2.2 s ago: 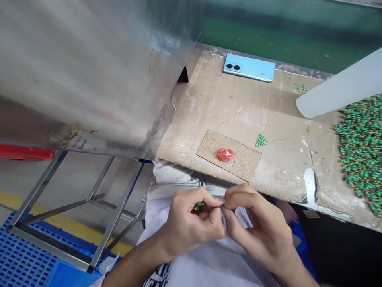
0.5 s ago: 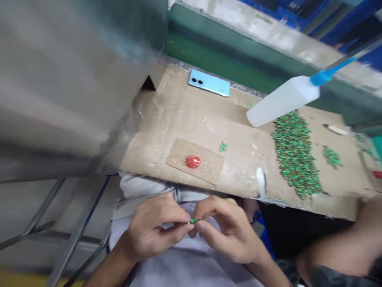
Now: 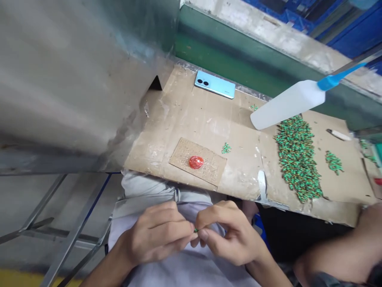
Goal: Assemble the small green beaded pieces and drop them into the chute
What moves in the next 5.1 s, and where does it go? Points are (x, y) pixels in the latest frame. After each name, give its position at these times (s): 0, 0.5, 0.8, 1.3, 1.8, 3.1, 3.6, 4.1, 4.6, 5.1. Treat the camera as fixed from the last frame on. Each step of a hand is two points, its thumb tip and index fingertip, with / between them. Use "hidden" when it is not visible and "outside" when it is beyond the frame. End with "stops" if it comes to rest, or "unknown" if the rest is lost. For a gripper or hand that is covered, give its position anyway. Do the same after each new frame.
green and gold beaded piece: hidden (170, 190) (169, 191) (167, 192) hidden (177, 207) hidden hidden hidden hidden
tiny green bead: hidden hidden hidden hidden hidden (199, 189) (202, 164) (202, 163) hidden hidden
left hand: (190, 232)/(205, 233) (180, 190)/(179, 183) (179, 186)/(179, 187) (176, 195)/(177, 188) (180, 195)/(184, 200) (192, 195)/(190, 211) (188, 193)/(194, 175) (187, 194)/(193, 174) (186, 194)/(194, 176) (189, 195)/(197, 178)
right hand: (198, 233)/(193, 241) (305, 156)/(315, 157) (258, 158)/(257, 157) (230, 153)/(227, 155) (231, 156)/(231, 158) (203, 187)/(201, 193) (205, 164)/(203, 167) (205, 164)/(203, 168) (224, 174)/(223, 178) (219, 179)/(219, 185)

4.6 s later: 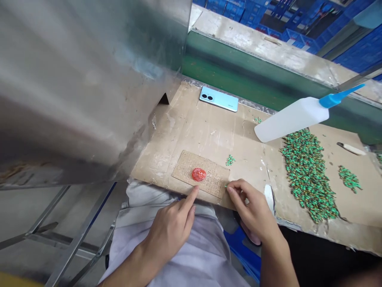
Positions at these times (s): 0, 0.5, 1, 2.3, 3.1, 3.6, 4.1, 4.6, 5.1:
green and gold beaded piece: hidden hidden hidden hidden (192, 209) (191, 210) (190, 212) (189, 214) (192, 224)
green and gold beaded piece: hidden hidden hidden hidden (183, 214) (176, 212) (172, 213) (171, 215) (171, 218)
tiny green bead: hidden hidden hidden hidden (209, 212) (197, 217) (201, 212) (200, 211) hidden
left hand: (190, 206)/(198, 187) (193, 207)/(201, 190) (193, 208)/(201, 190) (193, 208)/(201, 189) (197, 215)/(201, 201) (197, 213)/(191, 214) (198, 213)/(188, 219) (195, 217)/(188, 214) (196, 226)/(192, 221)
right hand: (229, 187)/(228, 192) (224, 192)/(224, 198) (224, 192)/(225, 198) (225, 191)/(225, 197) (212, 214)/(211, 219) (200, 221)/(196, 224) (204, 214)/(201, 219) (204, 213)/(202, 218) (194, 218)/(195, 227)

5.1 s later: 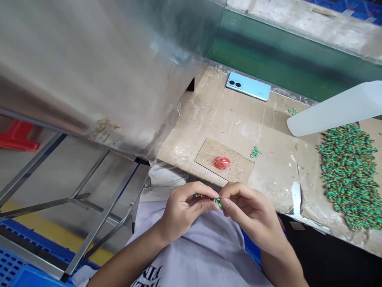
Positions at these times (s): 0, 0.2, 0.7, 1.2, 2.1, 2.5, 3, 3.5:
green and gold beaded piece: (218, 203) (219, 206) (222, 211) (222, 211) (223, 209) (221, 211) (221, 209) (218, 208)
green and gold beaded piece: (198, 195) (198, 196) hidden hidden (201, 208) (200, 207) (199, 206) (198, 204)
left hand: (223, 205)/(218, 201) (225, 207)/(220, 205) (228, 213)/(222, 213) (222, 207)/(223, 215) (216, 209)/(228, 209) (217, 211)/(225, 213) (215, 207)/(226, 211) (214, 208)/(218, 212)
right hand: (221, 199)/(221, 207) (220, 200)/(220, 208) (224, 207)/(223, 216) (223, 215)/(221, 216) (230, 212)/(225, 212) (228, 215)/(222, 213) (226, 212)/(224, 212) (224, 213)/(221, 214)

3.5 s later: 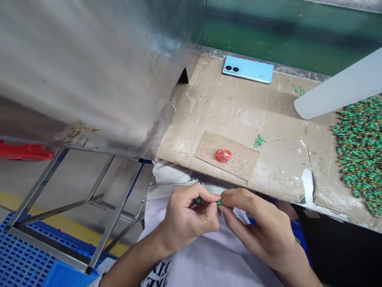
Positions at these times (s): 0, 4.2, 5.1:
green and gold beaded piece: (219, 203) (306, 160) (306, 160)
green and gold beaded piece: (198, 200) (206, 191) hidden
tiny green bead: hidden (232, 191) (229, 154)
left hand: (214, 202)/(219, 207) (212, 189)/(216, 190) (214, 193)/(217, 196)
right hand: (225, 208)/(221, 209) (239, 194)/(233, 195) (234, 155)/(232, 160)

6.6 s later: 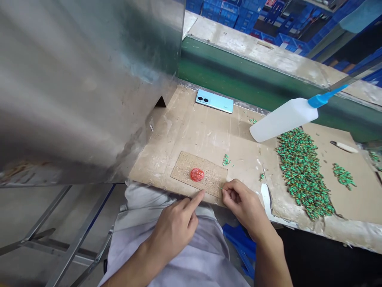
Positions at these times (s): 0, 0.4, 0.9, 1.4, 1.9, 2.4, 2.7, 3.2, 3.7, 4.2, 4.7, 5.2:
green and gold beaded piece: hidden hidden (191, 217) (191, 222) (194, 225) (193, 228) (193, 229) (192, 225) (189, 226) (192, 229) (197, 244) (197, 242)
tiny green bead: hidden (216, 211) (198, 212) hidden hidden hidden hidden hidden hidden hidden hidden hidden
left hand: (190, 212)/(204, 192) (207, 223)/(201, 221) (194, 217)/(192, 215) (195, 224)/(193, 219) (197, 225)/(195, 224) (196, 229)/(192, 230) (194, 228)/(191, 230) (189, 229)/(197, 225) (194, 233)/(189, 228) (195, 234)/(193, 229) (197, 242)/(199, 244) (194, 249)/(199, 244)
right hand: (224, 190)/(225, 195) (219, 211)/(218, 215) (201, 216)/(199, 219) (194, 221)/(195, 229) (195, 221)/(194, 229) (195, 231)/(192, 233) (193, 235)/(192, 234) (201, 230)/(196, 234) (201, 236)/(189, 240) (206, 231)/(194, 241) (211, 246)/(201, 257) (208, 249)/(199, 257)

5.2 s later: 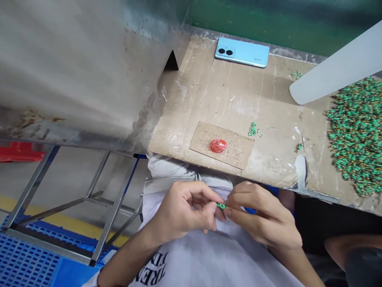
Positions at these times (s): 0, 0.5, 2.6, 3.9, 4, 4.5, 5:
green and gold beaded piece: (221, 206) (221, 203) (227, 218) (224, 206) (223, 204) (220, 208) (219, 209)
left hand: (218, 211)/(223, 207) (218, 204)/(229, 205) (227, 222)/(226, 225) (221, 211)/(232, 207) (218, 208)/(230, 207) (223, 220)/(219, 208) (223, 211)/(217, 209)
right hand: (233, 213)/(223, 219) (228, 209)/(222, 210) (229, 212)/(221, 213) (235, 212)/(227, 216) (237, 212)/(226, 214) (237, 222)/(223, 223) (230, 227)/(219, 227)

